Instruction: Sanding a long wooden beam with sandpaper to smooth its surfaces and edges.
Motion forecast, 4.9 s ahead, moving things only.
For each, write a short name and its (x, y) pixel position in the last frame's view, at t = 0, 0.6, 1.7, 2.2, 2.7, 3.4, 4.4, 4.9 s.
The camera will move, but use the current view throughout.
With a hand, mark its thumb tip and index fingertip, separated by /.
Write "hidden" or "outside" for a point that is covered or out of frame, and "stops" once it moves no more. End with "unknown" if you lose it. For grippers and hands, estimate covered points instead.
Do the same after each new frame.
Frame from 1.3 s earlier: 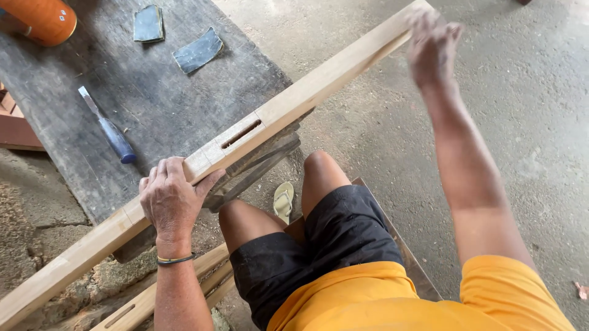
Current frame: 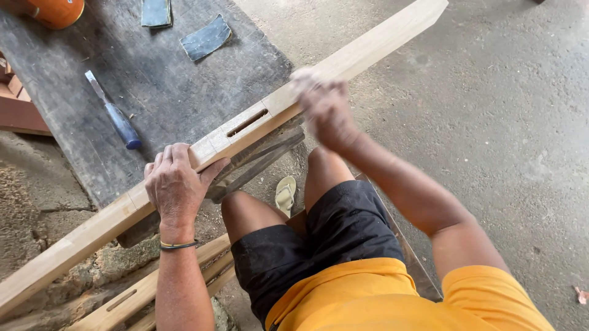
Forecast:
small dusty sandpaper piece: (306, 81) (269, 96) (285, 103) (389, 45) (402, 37) (421, 24) (281, 99) outside
right hand: (332, 84)/(313, 76) (286, 115)/(264, 108) (294, 117)/(279, 112) (408, 53)/(394, 36) unknown

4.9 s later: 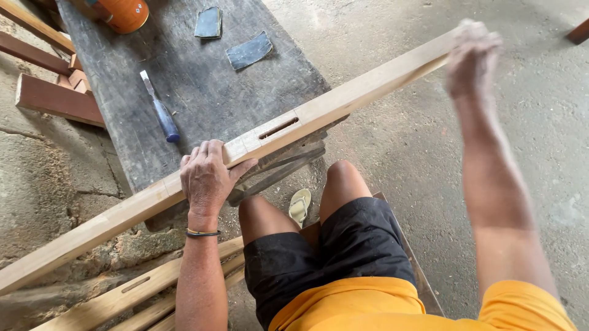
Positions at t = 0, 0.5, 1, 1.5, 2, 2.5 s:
small dusty sandpaper piece: (469, 32) (385, 79) (364, 88) (469, 35) (467, 41) (406, 72)
right hand: (457, 35)/(455, 48) (391, 90)/(369, 85) (364, 97)/(371, 85) (461, 40)/(456, 44) (460, 46)/(455, 48) (411, 83)/(399, 72)

